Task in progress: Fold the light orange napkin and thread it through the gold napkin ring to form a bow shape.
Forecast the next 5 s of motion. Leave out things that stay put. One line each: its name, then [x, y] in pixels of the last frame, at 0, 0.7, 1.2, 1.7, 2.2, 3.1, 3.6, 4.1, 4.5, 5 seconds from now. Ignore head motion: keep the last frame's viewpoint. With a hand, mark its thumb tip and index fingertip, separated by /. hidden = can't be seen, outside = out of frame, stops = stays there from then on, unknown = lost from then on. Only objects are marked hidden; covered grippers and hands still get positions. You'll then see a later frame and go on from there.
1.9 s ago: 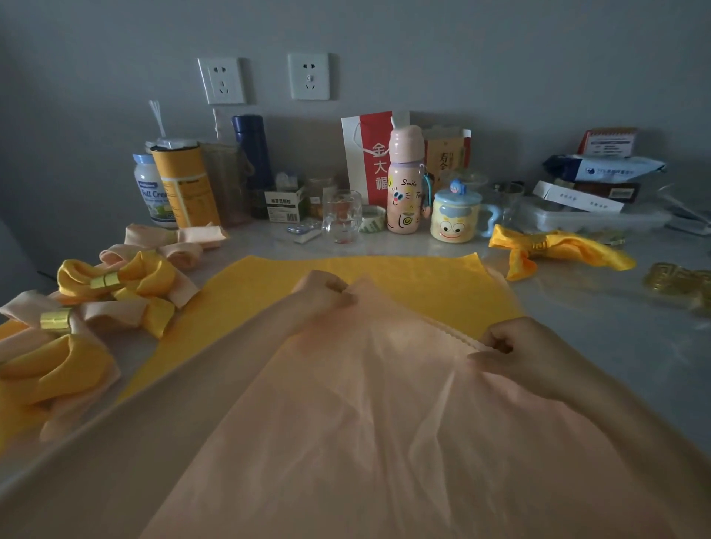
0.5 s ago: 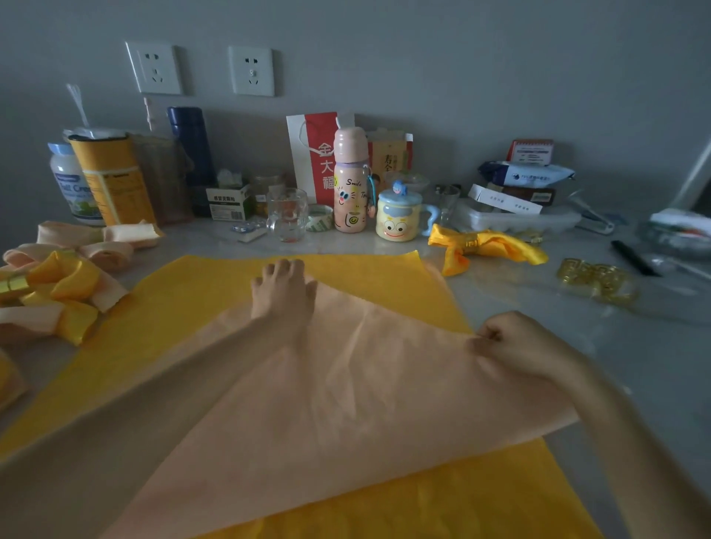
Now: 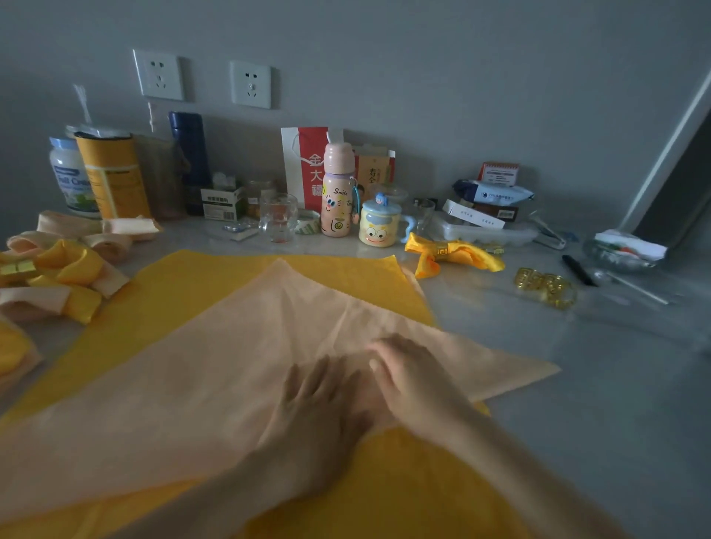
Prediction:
light orange napkin: [272, 372] [283, 382] [251, 393] [252, 385] [203, 473] [278, 412] [282, 421] [278, 419] [276, 446] [265, 450]
left hand: [383, 406]/[367, 355] [396, 385]/[381, 336] outside [90, 459]/[134, 437] outside [259, 297]/[257, 301] [262, 315]/[253, 318] [254, 299]/[262, 296] [249, 327]/[261, 329] [247, 322]/[256, 310]
right hand: [374, 351]/[366, 339] [403, 357]/[386, 327] [262, 419]/[273, 370] [351, 427]/[327, 404] outside/[312, 515] [320, 309]/[323, 319] [312, 320]/[319, 319] [319, 311]/[314, 307] [339, 317]/[316, 323] [276, 329]/[288, 300]

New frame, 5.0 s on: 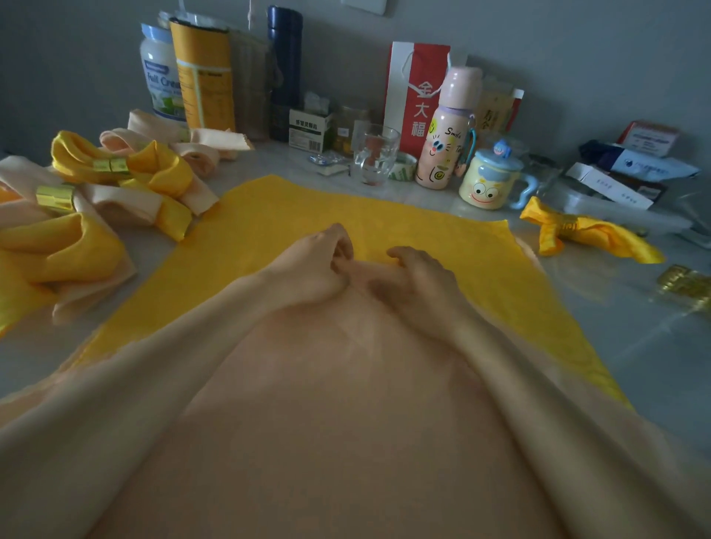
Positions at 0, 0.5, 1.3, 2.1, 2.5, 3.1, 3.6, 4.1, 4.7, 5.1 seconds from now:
light orange napkin: [350, 411] [352, 418] [347, 428] [352, 427] [355, 430] [358, 432] [359, 435] [360, 445] [365, 432] [369, 432]
left hand: [343, 266]/[353, 253] [358, 270]/[364, 267] [369, 286]/[368, 273] [364, 280]/[358, 274] [367, 297]/[346, 293] [358, 312]/[361, 288] [366, 310]/[365, 294] [380, 334]/[362, 328] [362, 331]/[365, 309] [368, 324]/[361, 315]
right hand: [374, 279]/[386, 247] [408, 278]/[404, 277] [370, 281]/[366, 270] [390, 283]/[389, 285] [412, 299]/[400, 297] [389, 319]/[390, 306] [390, 317]/[393, 308] [411, 338]/[394, 327] [395, 343]/[397, 323] [412, 339]/[415, 328]

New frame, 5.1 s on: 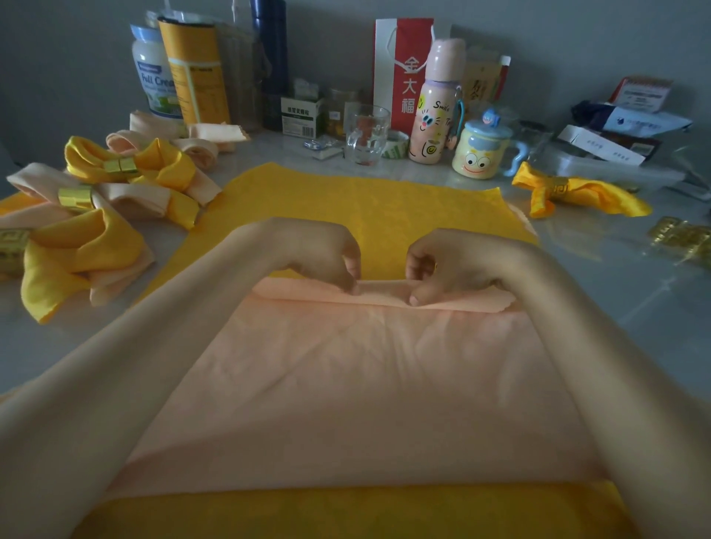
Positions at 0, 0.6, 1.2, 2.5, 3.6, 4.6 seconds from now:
light orange napkin: [372, 383] [368, 396] [374, 389] [364, 375] [368, 393] [374, 350]
left hand: [366, 290]/[360, 283] [363, 331]/[357, 317] [355, 321]/[355, 295] [370, 310]/[366, 291] [362, 342]/[359, 334] [377, 322]/[357, 304]
right hand: [407, 301]/[408, 290] [394, 316]/[412, 316] [402, 314]/[397, 312] [384, 308]/[376, 275] [405, 329]/[415, 342] [432, 320]/[423, 314]

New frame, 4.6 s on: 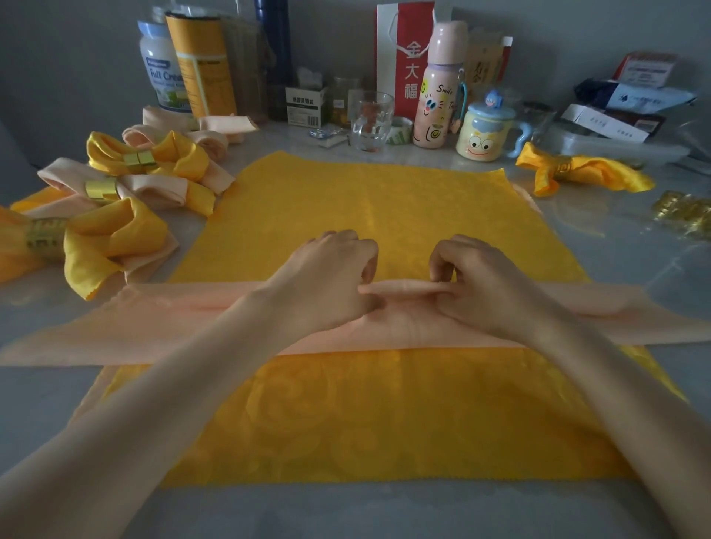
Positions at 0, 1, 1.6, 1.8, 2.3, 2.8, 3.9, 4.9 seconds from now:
light orange napkin: [389, 320] [390, 321] [389, 343] [378, 351] [401, 339] [405, 331] [427, 375] [358, 361]
left hand: [391, 293]/[372, 277] [380, 301]/[375, 285] [393, 312]/[381, 308] [400, 329]/[366, 325] [408, 329]/[397, 322] [469, 339]/[471, 338] [448, 355]/[453, 346] [313, 322]/[298, 327]
right hand: [442, 291]/[434, 285] [421, 292]/[407, 291] [394, 304]/[443, 335] [388, 295]/[405, 306] [521, 311]/[527, 277] [562, 314]/[549, 306] [442, 353]/[437, 312] [390, 336]/[392, 335]

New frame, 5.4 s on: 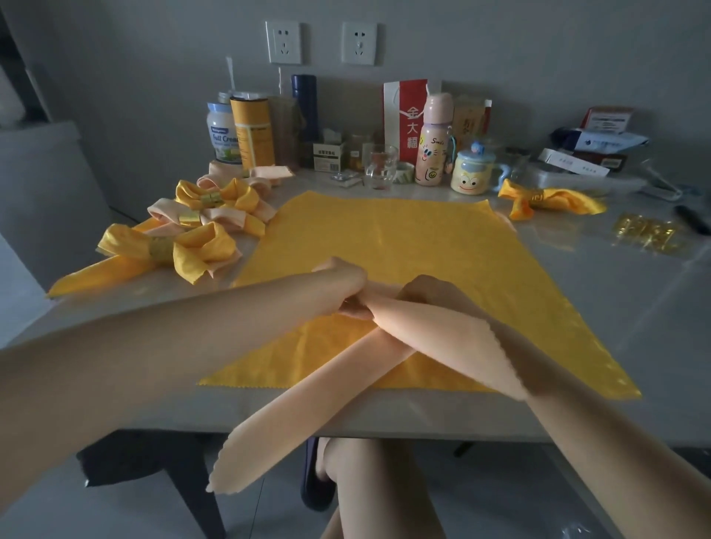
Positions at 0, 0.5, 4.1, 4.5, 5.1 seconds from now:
light orange napkin: [383, 328] [387, 339] hidden hidden [405, 259]
gold napkin ring: hidden hidden [662, 231] [669, 248] [498, 225]
left hand: [351, 287]/[358, 292] [367, 338]/[357, 346] unknown
right hand: [399, 304]/[394, 306] [387, 327]/[397, 340] [646, 244]/[662, 229] [670, 241]/[704, 240] [490, 233]/[500, 231]

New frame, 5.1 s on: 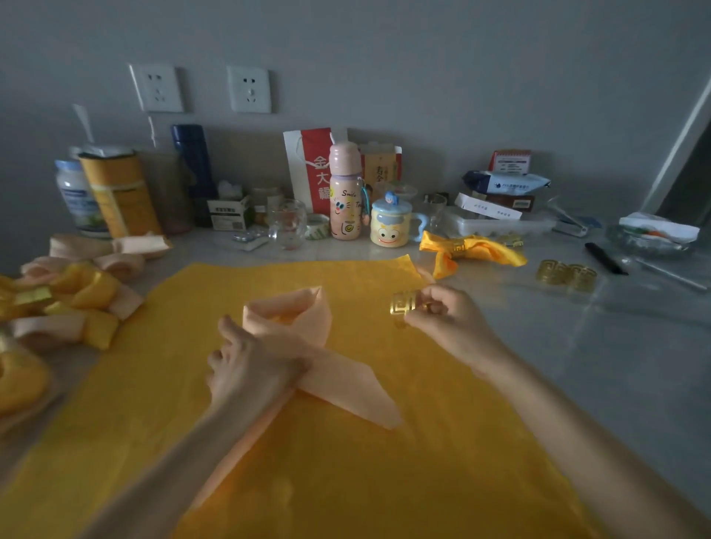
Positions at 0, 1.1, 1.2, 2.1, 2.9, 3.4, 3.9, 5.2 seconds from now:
light orange napkin: [298, 356] [273, 364] [271, 365] [265, 351] [280, 358] [277, 372] [286, 366] [297, 385]
gold napkin ring: [404, 304] [361, 374] [360, 367] [329, 358] [307, 344] [300, 356] [317, 337] [282, 369]
left hand: [309, 356]/[228, 313] [333, 360]/[337, 354] [333, 357]/[333, 362] [331, 372]/[335, 328] [303, 364]/[312, 325] [320, 312]/[295, 290] [284, 326]/[290, 325] [298, 395]/[305, 346]
right hand: [397, 315]/[408, 312] [367, 368]/[349, 372] [364, 366]/[344, 370] [346, 347]/[360, 366] [317, 352]/[309, 367] [306, 350]/[317, 378] [325, 334]/[323, 367] [315, 370]/[308, 370]

